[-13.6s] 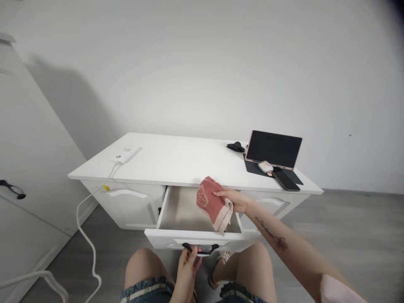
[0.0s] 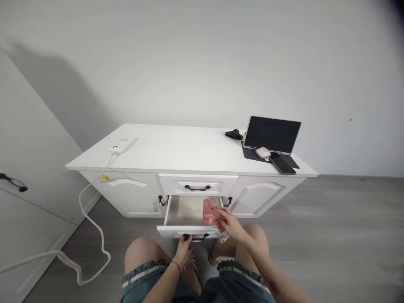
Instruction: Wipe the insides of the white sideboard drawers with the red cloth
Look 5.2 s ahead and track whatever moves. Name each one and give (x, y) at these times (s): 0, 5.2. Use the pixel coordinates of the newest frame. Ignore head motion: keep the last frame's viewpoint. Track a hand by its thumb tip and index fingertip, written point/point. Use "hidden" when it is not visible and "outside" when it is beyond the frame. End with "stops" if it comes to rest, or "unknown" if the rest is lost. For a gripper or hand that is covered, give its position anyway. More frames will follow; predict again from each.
red patterned cloth: (212, 215) (204, 229)
right hand: (220, 219)/(211, 210) (222, 214)/(212, 219)

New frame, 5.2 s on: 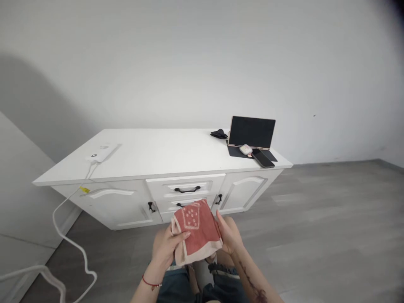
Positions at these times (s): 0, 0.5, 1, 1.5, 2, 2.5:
red patterned cloth: (196, 231) (190, 223) (194, 239) (209, 257) (198, 254) (196, 237)
left hand: (191, 233)/(188, 221) (176, 210)/(180, 210) (179, 227)/(180, 222) (191, 240)/(189, 233) (178, 245)/(173, 238) (180, 232)/(177, 227)
right hand: (212, 213)/(204, 220) (203, 215)/(198, 214) (205, 222)/(200, 221) (224, 235)/(215, 227) (223, 219)/(216, 227) (211, 213)/(209, 217)

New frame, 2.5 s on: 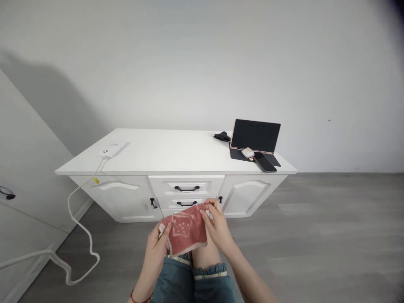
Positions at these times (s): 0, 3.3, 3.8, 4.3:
white drawer with black handle: (187, 185) (186, 192) (185, 210) (185, 229)
left hand: (172, 223)/(171, 219) (184, 196)/(183, 198) (184, 216)/(182, 219) (182, 234)/(182, 237)

